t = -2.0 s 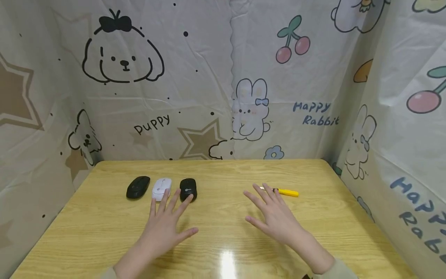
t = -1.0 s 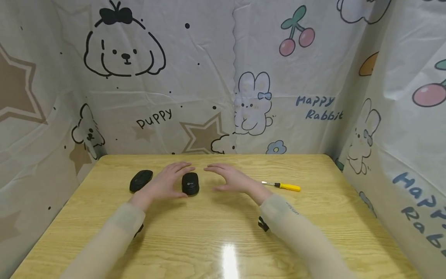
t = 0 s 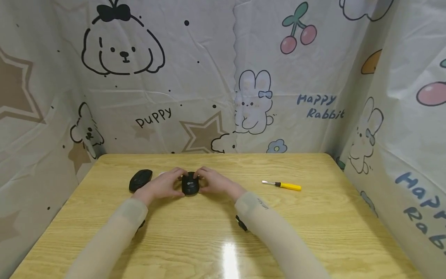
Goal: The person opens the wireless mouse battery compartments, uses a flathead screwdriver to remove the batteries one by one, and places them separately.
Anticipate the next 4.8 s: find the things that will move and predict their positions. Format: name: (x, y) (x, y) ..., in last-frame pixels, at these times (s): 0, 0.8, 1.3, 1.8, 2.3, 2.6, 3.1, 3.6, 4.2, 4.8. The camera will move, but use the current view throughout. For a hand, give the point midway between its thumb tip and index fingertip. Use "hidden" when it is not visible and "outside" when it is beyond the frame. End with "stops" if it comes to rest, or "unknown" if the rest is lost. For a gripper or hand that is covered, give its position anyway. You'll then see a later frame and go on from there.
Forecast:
black wireless mouse: (190, 183) (193, 177) (198, 170) (202, 166) (207, 167) (212, 171) (221, 185) (225, 198) (226, 211) (229, 208)
left hand: (188, 184) (190, 178) (194, 170) (197, 167) (201, 169) (206, 170) (214, 177) (218, 187) (221, 196) (223, 196)
right hand: (197, 183) (199, 176) (205, 169) (210, 165) (215, 166) (220, 168) (230, 176) (232, 186) (232, 197) (236, 195)

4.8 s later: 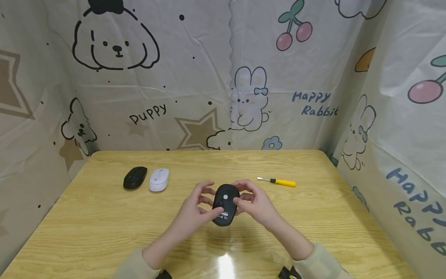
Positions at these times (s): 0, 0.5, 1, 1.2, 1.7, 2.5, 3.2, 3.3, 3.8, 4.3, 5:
black wireless mouse: (225, 205) (224, 195) (223, 193) (223, 193) (221, 195) (225, 198) (223, 199) (223, 199) (223, 199) (220, 199) (211, 197)
left hand: (219, 193) (223, 198) (220, 195) (220, 195) (217, 195) (222, 198) (221, 199) (221, 199) (220, 199) (217, 199) (208, 197)
right hand: (232, 192) (233, 186) (234, 188) (233, 189) (233, 188) (230, 194) (228, 194) (228, 194) (228, 195) (231, 193) (238, 183)

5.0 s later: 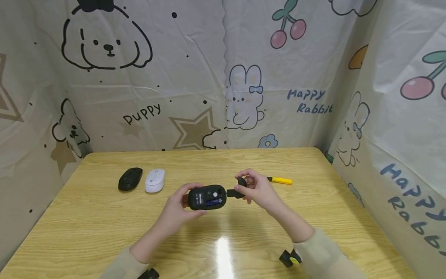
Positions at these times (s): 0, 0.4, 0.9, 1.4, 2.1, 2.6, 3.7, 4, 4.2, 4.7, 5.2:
black battery cover: (238, 190) (239, 183) (233, 182) (229, 185) stops
right hand: (234, 182) (235, 175) (230, 175) (226, 179) (230, 181) (237, 172) (271, 174) stops

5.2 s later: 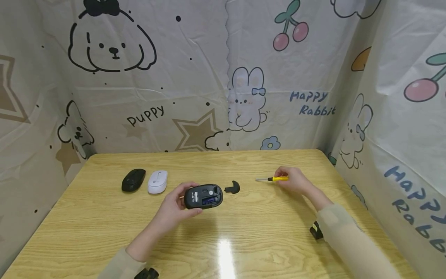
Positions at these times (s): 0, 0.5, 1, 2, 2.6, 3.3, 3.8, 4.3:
yellow-handled flathead screwdriver: (275, 179) (271, 171) (270, 166) (258, 183) (249, 189) (246, 191) (246, 191) (249, 190)
right hand: (275, 179) (271, 172) (272, 167) (260, 183) (252, 189) stops

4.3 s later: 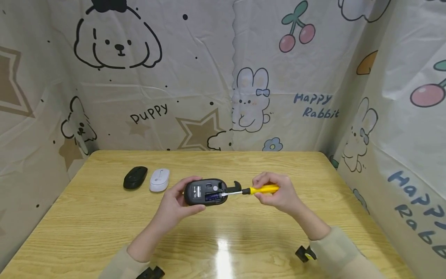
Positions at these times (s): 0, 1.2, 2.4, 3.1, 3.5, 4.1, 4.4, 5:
yellow-handled flathead screwdriver: (253, 191) (253, 193) hidden (280, 177) (275, 177) (274, 178) stops
dark blue battery: (213, 197) (222, 198) (212, 199) (212, 201) stops
right hand: (254, 191) (251, 189) (268, 172) (270, 171) (268, 174) (267, 175) stops

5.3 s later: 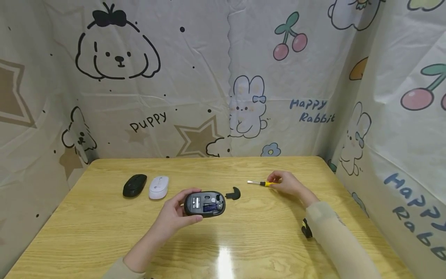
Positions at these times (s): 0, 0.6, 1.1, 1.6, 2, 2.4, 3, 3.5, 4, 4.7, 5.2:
black wireless mouse: (205, 204) (204, 201) (204, 199) (206, 197) (210, 195) (212, 194) (214, 197) (214, 198) (212, 197) (207, 193) (205, 189)
dark blue battery: (213, 208) (212, 204) (211, 202) (213, 199) (219, 198) (220, 198) (223, 200) (223, 201) (229, 197) (244, 190) (251, 187)
left hand: (202, 202) (201, 199) (201, 197) (203, 195) (207, 193) (209, 193) (211, 195) (211, 195) (210, 195) (203, 192) (203, 188)
right hand: (268, 182) (269, 169) (268, 158) (266, 154) (254, 167) (235, 187) (228, 198) (228, 200) (235, 195) (250, 188) (254, 186)

